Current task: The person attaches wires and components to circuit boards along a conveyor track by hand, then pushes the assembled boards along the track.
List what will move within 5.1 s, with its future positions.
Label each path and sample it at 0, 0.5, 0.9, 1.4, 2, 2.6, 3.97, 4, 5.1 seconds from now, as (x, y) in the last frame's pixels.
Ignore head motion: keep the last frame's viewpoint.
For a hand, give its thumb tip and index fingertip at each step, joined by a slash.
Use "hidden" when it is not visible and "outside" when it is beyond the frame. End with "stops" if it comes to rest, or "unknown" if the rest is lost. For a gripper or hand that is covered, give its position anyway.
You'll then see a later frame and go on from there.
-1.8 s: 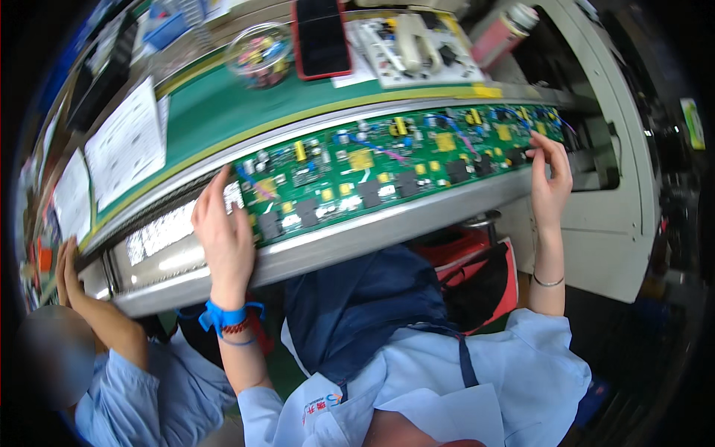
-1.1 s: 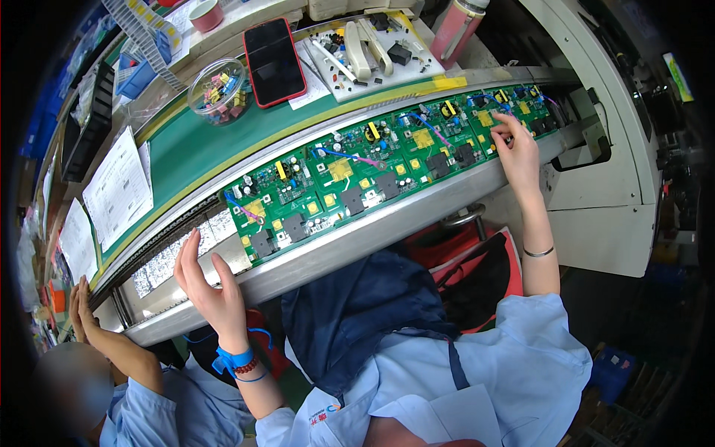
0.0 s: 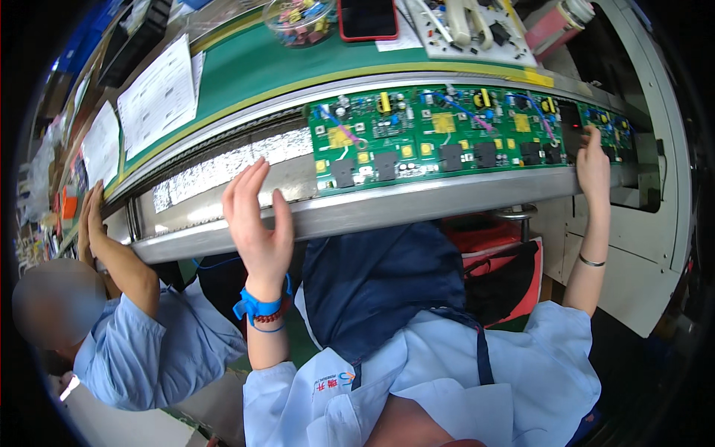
green circuit board: (597, 130) (616, 128) (621, 126) hidden hidden hidden hidden hidden hidden
left hand: (271, 193)/(266, 163) (297, 199)/(297, 172) (349, 189)/(350, 177) (280, 182)/(266, 158) outside/(251, 439) outside outside outside outside
right hand: (585, 149)/(587, 127) (606, 139)/(612, 126) (620, 126)/(625, 115) (563, 124)/(571, 97) (300, 233)/(274, 225) (299, 207)/(276, 199) (292, 200)/(269, 193) (292, 200)/(269, 193) (284, 200)/(263, 193)

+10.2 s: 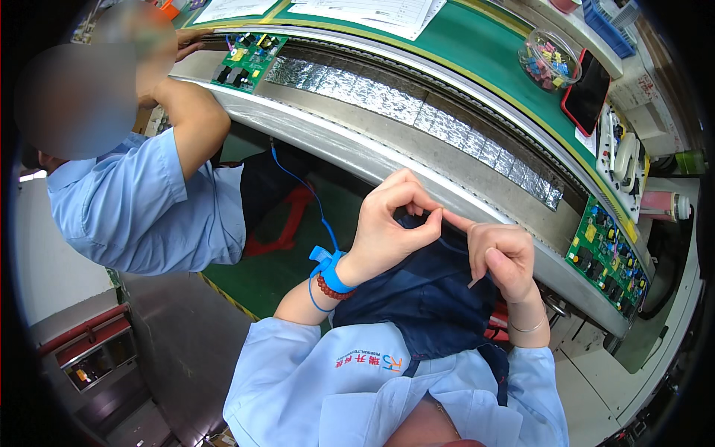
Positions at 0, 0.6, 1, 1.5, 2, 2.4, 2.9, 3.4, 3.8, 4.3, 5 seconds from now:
green circuit board: (248, 61) (248, 61) (248, 61) (279, 60) (439, 106) (510, 154) (505, 157) (511, 161) (526, 163) (538, 176) (565, 192)
left hand: (437, 217)/(434, 213) (403, 175)/(421, 172) (308, 101)/(295, 87) (266, 87)/(258, 79) (380, 149)/(380, 121) (471, 219)/(482, 184) (462, 220)/(473, 184) (445, 219)/(460, 196) (452, 194)/(464, 179) (466, 194)/(477, 183) (480, 205)/(491, 195)
right hand: (482, 250)/(484, 276) (517, 226)/(510, 259) (529, 220)/(518, 245) (500, 223)/(493, 246) (495, 223)/(486, 240) (537, 155)/(541, 146) (518, 121)/(519, 115) (527, 132)/(525, 113) (537, 187)/(536, 167) (553, 224)/(552, 214) (556, 234)/(558, 228)

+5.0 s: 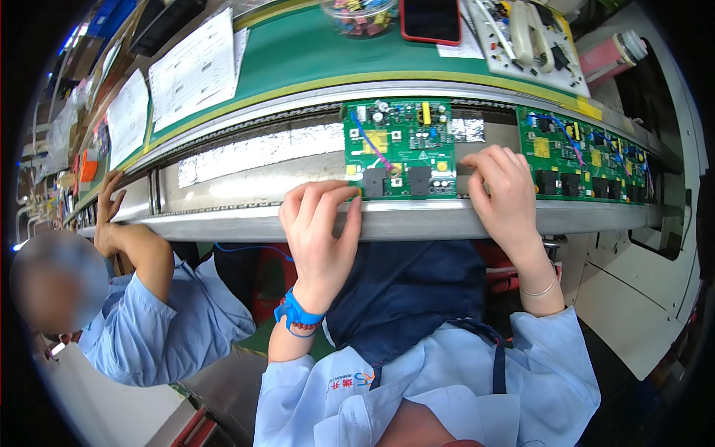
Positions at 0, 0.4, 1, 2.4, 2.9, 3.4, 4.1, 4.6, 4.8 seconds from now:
green circuit board: (609, 164) (609, 164) (600, 161) (607, 160) (626, 161) (633, 148) hidden hidden hidden
green circuit board: (399, 149) (435, 144) (470, 148) (516, 144) (526, 155) stops
left hand: (356, 205)/(353, 192) (410, 203)/(423, 179) (449, 198)/(467, 175) (463, 209)/(471, 168) (401, 190)/(413, 163) (403, 188)/(405, 160) (411, 181)/(404, 155) (415, 174)/(412, 150) (416, 172)/(413, 149)
right hand: (474, 173)/(471, 167) (525, 202)/(524, 189) (597, 176)/(598, 170) (592, 170)/(591, 152) (607, 158)/(614, 151) (626, 150)/(632, 139) (387, 145)/(351, 120) (639, 146)/(632, 36) (670, 159)/(673, 90)

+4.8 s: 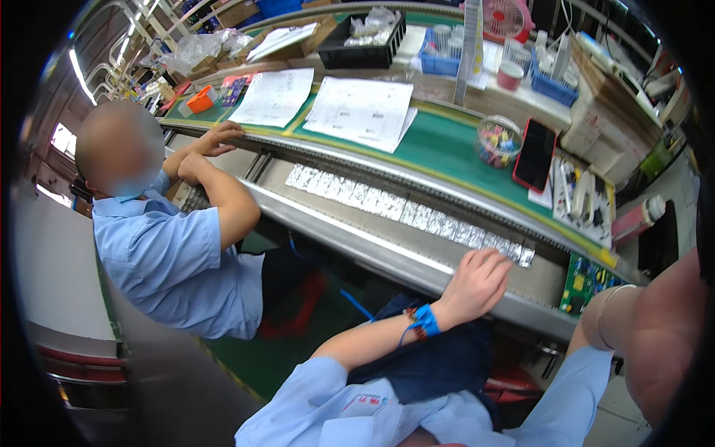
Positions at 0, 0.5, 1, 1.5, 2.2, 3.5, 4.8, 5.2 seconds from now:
left hand: (503, 281)/(510, 262) (495, 283)/(503, 267) (500, 281)/(508, 262) (504, 291)/(511, 272) (476, 281)/(490, 268) (463, 278)/(484, 270) (460, 278)/(484, 270) (466, 274)/(489, 265)

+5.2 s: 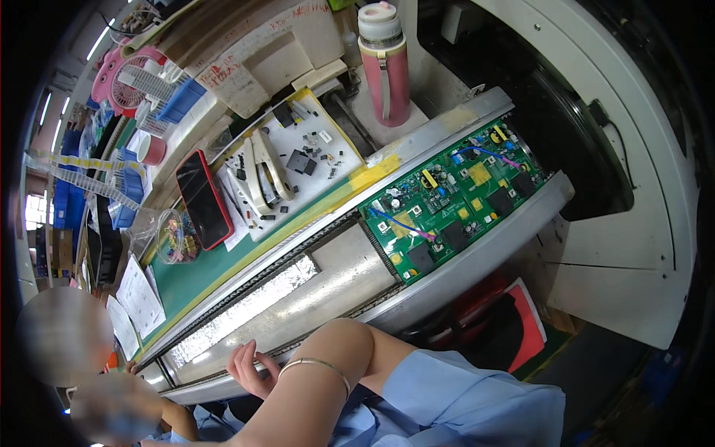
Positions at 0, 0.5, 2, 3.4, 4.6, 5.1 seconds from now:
left hand: (252, 355)/(250, 341) (135, 402)/(128, 389) (289, 327)/(261, 318) stops
right hand: outside (187, 437)/(174, 428) (285, 411)/(280, 411) (286, 410)/(283, 407) unknown

